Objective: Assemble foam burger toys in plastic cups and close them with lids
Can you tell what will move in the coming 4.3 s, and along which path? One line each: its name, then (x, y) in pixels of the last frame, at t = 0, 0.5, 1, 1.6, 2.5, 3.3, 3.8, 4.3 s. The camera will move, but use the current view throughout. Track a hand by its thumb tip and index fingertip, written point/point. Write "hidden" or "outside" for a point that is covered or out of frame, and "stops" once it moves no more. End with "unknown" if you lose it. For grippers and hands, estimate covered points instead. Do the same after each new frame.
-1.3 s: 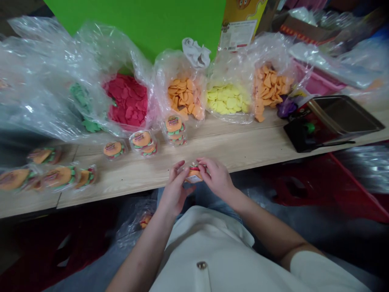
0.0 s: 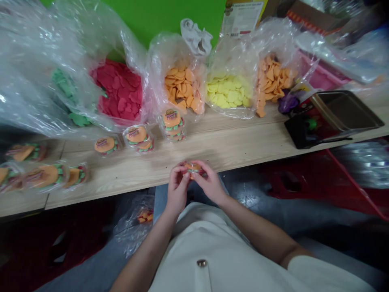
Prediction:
foam burger toy in clear lidded cup: (194, 170) (192, 171) (196, 173) (195, 171) (180, 170) (187, 222) (184, 231) (183, 232)
left hand: (190, 176)/(186, 171) (189, 172)/(193, 164) (196, 176)/(200, 169) (192, 170)/(194, 165) (180, 175)/(179, 166) (192, 225)/(192, 218) (185, 229)/(187, 226) (185, 237)/(188, 233)
right hand: (194, 174)/(192, 163) (195, 171)/(190, 158) (201, 176)/(201, 174) (199, 171)/(198, 169) (199, 167)/(195, 159) (199, 226)/(192, 214) (192, 230)/(191, 229) (191, 242)/(192, 238)

